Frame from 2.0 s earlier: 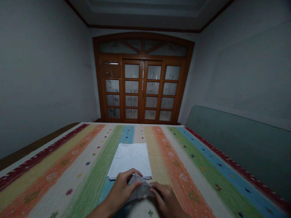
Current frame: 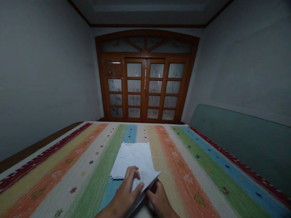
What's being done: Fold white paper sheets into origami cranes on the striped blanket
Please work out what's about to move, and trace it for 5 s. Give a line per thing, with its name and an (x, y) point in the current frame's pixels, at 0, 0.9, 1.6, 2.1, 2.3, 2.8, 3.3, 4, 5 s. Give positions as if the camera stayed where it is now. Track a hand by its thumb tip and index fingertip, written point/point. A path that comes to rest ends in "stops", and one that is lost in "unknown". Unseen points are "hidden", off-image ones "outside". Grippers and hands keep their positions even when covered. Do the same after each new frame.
folded white origami paper: (144, 183) (145, 185) (138, 188) (140, 186) (140, 186) (139, 188) stops
left hand: (142, 182)/(141, 181) (131, 199)/(144, 174) (131, 178)/(138, 175) (130, 179)/(136, 175) (128, 179)/(135, 176) (128, 187)/(136, 181) (130, 189)/(135, 182) (132, 180)/(137, 172) (131, 181)/(140, 169)
right hand: (142, 187)/(142, 179) (143, 188)/(141, 176) (144, 185)/(144, 183) (153, 179)/(145, 179) (155, 182)/(144, 180) (151, 188)/(144, 185) (150, 186)/(145, 188) (151, 181)/(146, 170) (150, 179)/(146, 166)

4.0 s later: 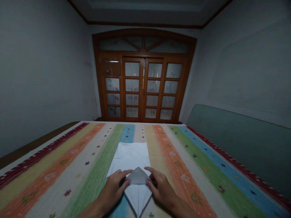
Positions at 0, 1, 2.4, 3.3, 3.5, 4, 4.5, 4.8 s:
folded white origami paper: (138, 190) (138, 189) (138, 191) (137, 192) (137, 193) (138, 195) stops
left hand: (129, 180)/(134, 173) (128, 182)/(137, 169) (130, 184)/(135, 169) (132, 183)/(134, 182) (134, 182)/(134, 185) (138, 186)/(138, 185) (135, 182)/(137, 182) (137, 189)/(136, 180)
right hand: (148, 181)/(144, 170) (147, 180)/(144, 166) (149, 175)/(144, 168) (142, 193)/(141, 174) (141, 194)/(140, 174) (138, 197)/(138, 174) (141, 190)/(141, 172) (140, 187)/(140, 177)

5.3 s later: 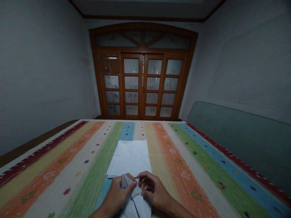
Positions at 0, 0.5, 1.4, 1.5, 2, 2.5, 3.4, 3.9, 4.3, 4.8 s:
left hand: (136, 181)/(136, 186) (136, 180)/(136, 189) (137, 186)/(134, 192) (136, 188)/(133, 194) (132, 188)/(134, 178) (135, 183)/(132, 173) (132, 193)/(139, 187) (136, 186)/(137, 179) (134, 186)/(136, 177) (133, 184)/(136, 183)
right hand: (140, 196)/(136, 180) (141, 194)/(136, 181) (143, 194)/(137, 191) (144, 194)/(137, 195) (143, 191)/(139, 193) (139, 193)/(137, 187) (140, 207)/(135, 179) (146, 204)/(140, 172) (145, 196)/(141, 170) (146, 183)/(142, 177)

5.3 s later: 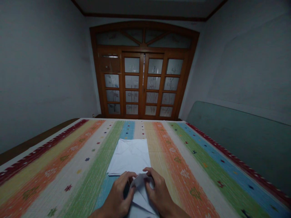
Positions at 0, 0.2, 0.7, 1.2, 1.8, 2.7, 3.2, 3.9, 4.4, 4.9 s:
left hand: (134, 187)/(138, 180) (133, 192)/(141, 182) (133, 188)/(138, 177) (133, 178)/(133, 169) (135, 180)/(136, 173) (128, 192)/(135, 198) unknown
right hand: (148, 183)/(142, 173) (149, 183)/(142, 173) (146, 182)/(142, 172) (143, 180)/(139, 172) (141, 188)/(137, 183) (149, 194)/(140, 196) (151, 194)/(143, 197) (151, 199)/(147, 202) (147, 193)/(141, 187) (147, 191)/(141, 178)

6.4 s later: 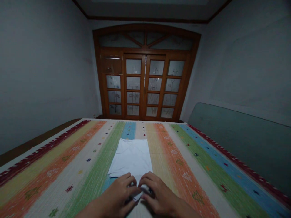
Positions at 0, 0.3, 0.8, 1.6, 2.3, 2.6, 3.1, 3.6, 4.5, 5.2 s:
folded white origami paper: (138, 194) (137, 194) (136, 191) (135, 186) (135, 187) (135, 187) (134, 186) (134, 186) (133, 187) (136, 187)
left hand: (135, 204)/(141, 197) (132, 199)/(139, 194) (127, 187)/(136, 187) (129, 181)/(135, 179) (130, 183)/(136, 182) (131, 180)/(136, 182) (128, 183)/(134, 183) (126, 184)/(135, 179) (135, 180)/(136, 183) (136, 187)/(138, 185)
right hand: (144, 198)/(138, 190) (143, 200)/(139, 191) (144, 191)/(138, 188) (140, 189)/(139, 183) (140, 189)/(138, 181) (141, 189)/(138, 181) (141, 187)/(137, 182) (139, 187)/(137, 183) (140, 189)/(137, 184) (144, 191)/(137, 184)

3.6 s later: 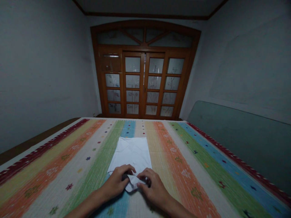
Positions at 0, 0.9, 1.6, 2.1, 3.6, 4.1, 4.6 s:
left hand: (126, 182)/(135, 177) (134, 177)/(135, 180) (135, 184)/(138, 182) (133, 183)/(136, 184) (128, 186)/(131, 170) (128, 185)/(132, 181) (130, 184)/(134, 185)
right hand: (138, 184)/(137, 181) (139, 186)/(137, 181) (143, 188)/(136, 181) (143, 188)/(137, 183) (145, 191)/(140, 167) (145, 184)/(138, 173) (146, 183)/(139, 174)

